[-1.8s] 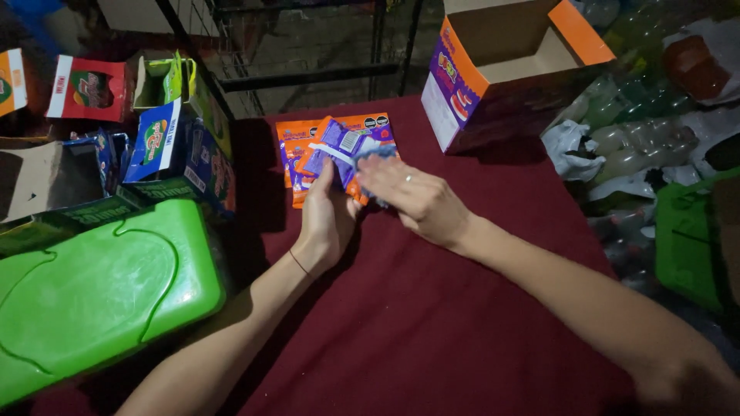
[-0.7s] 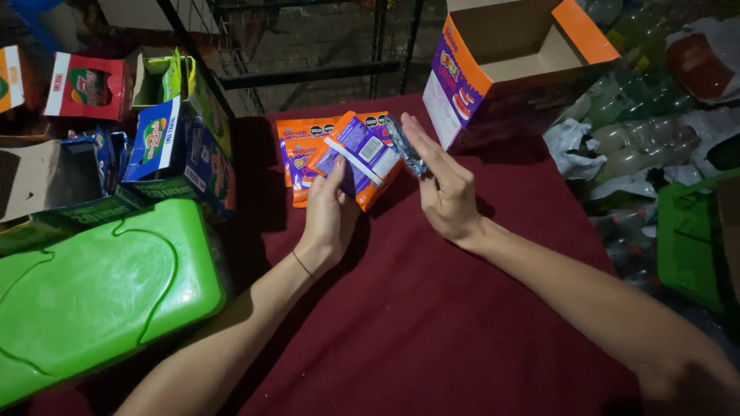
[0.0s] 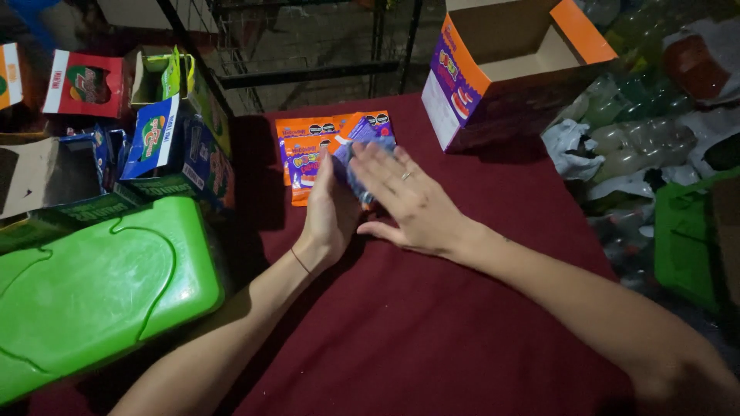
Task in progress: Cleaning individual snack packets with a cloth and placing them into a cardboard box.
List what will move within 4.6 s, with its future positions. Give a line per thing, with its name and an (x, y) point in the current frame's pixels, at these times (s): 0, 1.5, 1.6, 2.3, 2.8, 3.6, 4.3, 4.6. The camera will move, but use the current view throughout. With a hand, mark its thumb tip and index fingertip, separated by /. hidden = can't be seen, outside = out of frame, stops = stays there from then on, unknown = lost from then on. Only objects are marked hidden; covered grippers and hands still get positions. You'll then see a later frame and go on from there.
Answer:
blue patterned cloth: (361, 169) (391, 170) (400, 160) (420, 143) (362, 193) (376, 168) (375, 168) (356, 196)
orange and purple snack packet: (357, 148) (368, 155) (376, 152) (362, 159) (343, 151) (342, 153) (361, 159) (377, 159)
left hand: (325, 143)/(366, 137) (336, 155)/(341, 119) (339, 157)/(332, 124) (361, 161)/(351, 150) (322, 149)/(331, 174) (328, 154)/(337, 166) (337, 150)/(341, 137) (327, 154)/(375, 150)
right hand: (353, 230)/(349, 166) (390, 183)/(382, 153) (405, 175)/(390, 158) (423, 148)/(415, 135) (387, 209)/(344, 202) (393, 191)/(364, 167) (356, 229)/(367, 144) (350, 255)/(342, 184)

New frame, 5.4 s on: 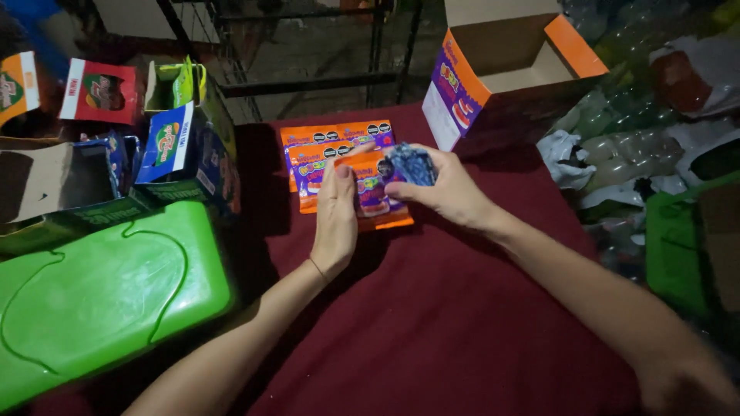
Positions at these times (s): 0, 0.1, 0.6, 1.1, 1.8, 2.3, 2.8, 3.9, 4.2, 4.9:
blue patterned cloth: (410, 164) (416, 163) (531, 17) (520, 38) (381, 159) (387, 161) (398, 135) (367, 177) (365, 169) (366, 170)
orange and purple snack packet: (377, 191) (380, 190) (495, 60) (481, 87) stops
orange and purple snack packet: (314, 177) (314, 177) (314, 177) (314, 177) (314, 177) (349, 173) (368, 159) (345, 167) (339, 162) (335, 164)
left hand: (345, 161)/(374, 157) (348, 164)/(371, 138) (328, 162)/(353, 142) (326, 161)/(341, 143) (345, 178)/(345, 154) (378, 200)/(345, 167) (347, 186)/(360, 147) (347, 160)/(343, 160) (322, 159)/(332, 153) (313, 160)/(329, 154)
right hand: (373, 194)/(381, 161) (383, 196)/(385, 151) (509, 53)/(525, 4) (514, 55)/(530, 5) (366, 191)/(361, 157) (402, 174)/(377, 143) (409, 161)/(391, 133) (385, 187)/(351, 173) (382, 184)/(351, 166) (380, 189)/(354, 168)

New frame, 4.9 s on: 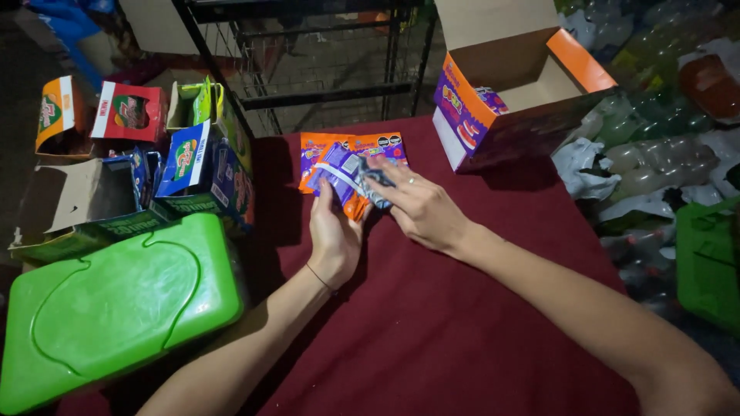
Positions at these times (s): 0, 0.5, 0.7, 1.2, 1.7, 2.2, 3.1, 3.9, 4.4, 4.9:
blue patterned cloth: (375, 184) (366, 180) (375, 177) (356, 208) (377, 172) (389, 179) (413, 172) (362, 221) (405, 155) (361, 190)
orange and purple snack packet: (343, 178) (348, 176) (353, 180) (374, 177) (378, 200) (360, 174) (358, 175) (344, 174) (344, 176) (348, 170)
left hand: (323, 173)/(339, 167) (321, 171)/(353, 158) (324, 171)/(353, 158) (318, 176)/(373, 167) (355, 169)/(391, 176) (351, 178)/(318, 154) (366, 176)/(374, 168) (328, 175)/(344, 181) (327, 159)/(341, 184) (327, 172)/(355, 168)
right hand: (388, 202)/(363, 182) (356, 234)/(352, 173) (362, 241)/(362, 170) (361, 278)/(341, 213) (358, 245)/(370, 160) (393, 200)/(378, 178) (388, 173)/(394, 171) (372, 244)/(359, 240) (425, 181)/(396, 153) (355, 269)/(345, 188)

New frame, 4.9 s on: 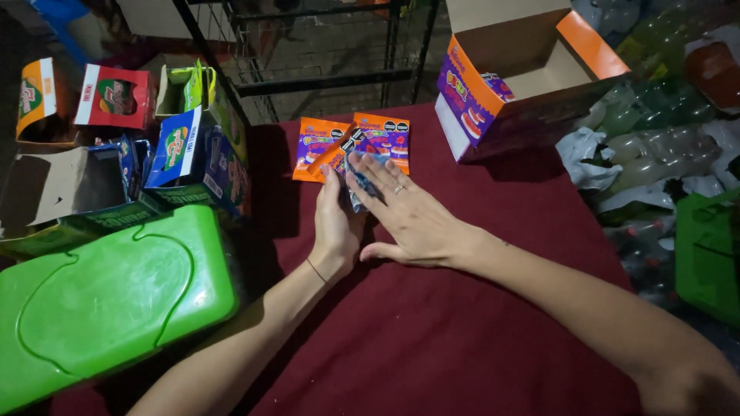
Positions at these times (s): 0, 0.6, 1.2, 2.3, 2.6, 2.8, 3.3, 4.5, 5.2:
blue patterned cloth: (361, 180) (347, 196) (383, 144) (690, 18) (630, 15) (596, 28) (559, 36) (426, 151) (409, 155)
orange and purple snack packet: (347, 159) (369, 167) (377, 186) (588, 30) (563, 44) (543, 69) (526, 89) stops
orange and purple snack packet: (385, 139) (385, 139) (385, 139) (385, 139) (385, 139) (385, 139) (385, 139) (396, 142) (349, 168)
left hand: (325, 162)/(354, 157) (306, 166)/(357, 155) (365, 168)/(388, 172) (350, 177)/(376, 148) (358, 175)/(383, 154) (361, 173)/(383, 154) (341, 173)/(331, 151) (374, 175)/(348, 150) (334, 156)/(345, 163)
right hand: (354, 262)/(344, 178) (352, 292)/(332, 201) (358, 241)/(368, 135) outside (601, 26)/outside (566, 38)/(589, 27) (548, 44)/outside (399, 155)/(406, 142) (415, 160)/(405, 122)

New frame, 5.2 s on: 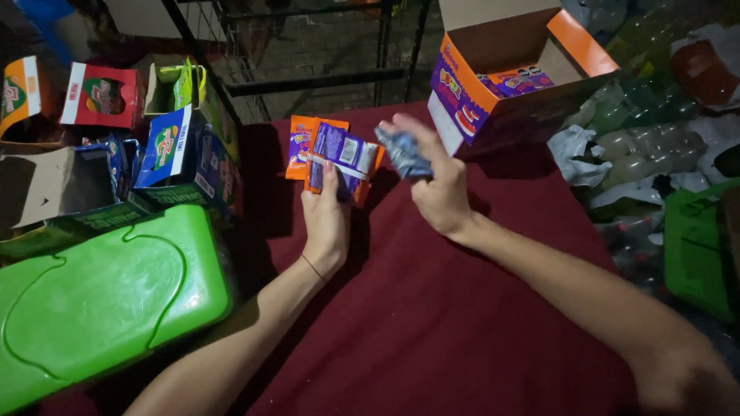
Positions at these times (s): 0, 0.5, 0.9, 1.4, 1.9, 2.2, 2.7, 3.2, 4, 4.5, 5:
blue patterned cloth: (404, 151) (360, 212) (364, 196) (374, 165) (364, 187) (357, 206) (364, 178) (352, 197) (375, 174) (413, 151) (362, 203)
orange and purple snack packet: (343, 163) (340, 165) (337, 167) (339, 169) (344, 164) (349, 162) (354, 169) (380, 165) (356, 156) (367, 164) (352, 160)
left hand: (328, 153)/(339, 160) (322, 162)/(337, 175) (316, 159)/(332, 170) (319, 157)/(329, 172) (330, 158)/(340, 160) (316, 160)/(343, 158) (324, 159)/(356, 156) (310, 162)/(367, 150) (338, 166)/(329, 134) (349, 176)/(344, 169) (330, 173)/(338, 165)
right hand: (409, 157)/(399, 118) (375, 220)/(339, 221) (381, 206)/(344, 195) (401, 178)/(361, 152) (386, 186)/(356, 168) (349, 238)/(334, 187) (350, 242)/(352, 152) (355, 266)/(337, 174) (392, 192)/(366, 153) (383, 155)/(395, 150) (381, 204)/(350, 199)

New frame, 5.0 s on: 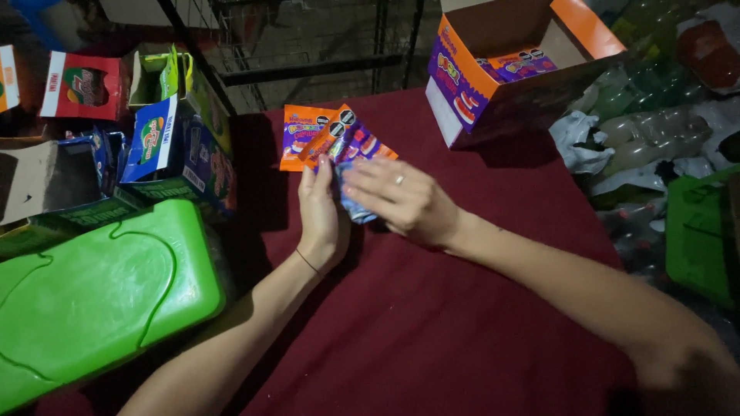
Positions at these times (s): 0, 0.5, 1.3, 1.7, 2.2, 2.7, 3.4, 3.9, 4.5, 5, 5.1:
blue patterned cloth: (356, 194) (362, 196) (358, 194) (376, 149) (349, 167) (338, 194) (379, 144) (416, 122) outside outside outside
orange and purple snack packet: (346, 149) (337, 150) (331, 146) (335, 151) (336, 147) (359, 154) (372, 186) (378, 173) (555, 21) (521, 59) (521, 59)
left hand: (324, 163)/(332, 155) (314, 165)/(315, 147) (313, 159)/(323, 146) (316, 152)/(331, 144) (307, 148)/(341, 141) (292, 145)/(341, 138) (353, 160)/(374, 176) (337, 166)/(342, 136) (349, 160)/(359, 142) (361, 165)/(361, 147) (381, 175)/(376, 155)
right hand: (376, 194)/(344, 190) (401, 229)/(354, 199) (383, 209)/(346, 185) (406, 164)/(369, 141) (344, 231)/(335, 157) (342, 266)/(322, 182) (370, 182)/(379, 131) (383, 156)/(395, 133) (581, 1)/outside outside outside

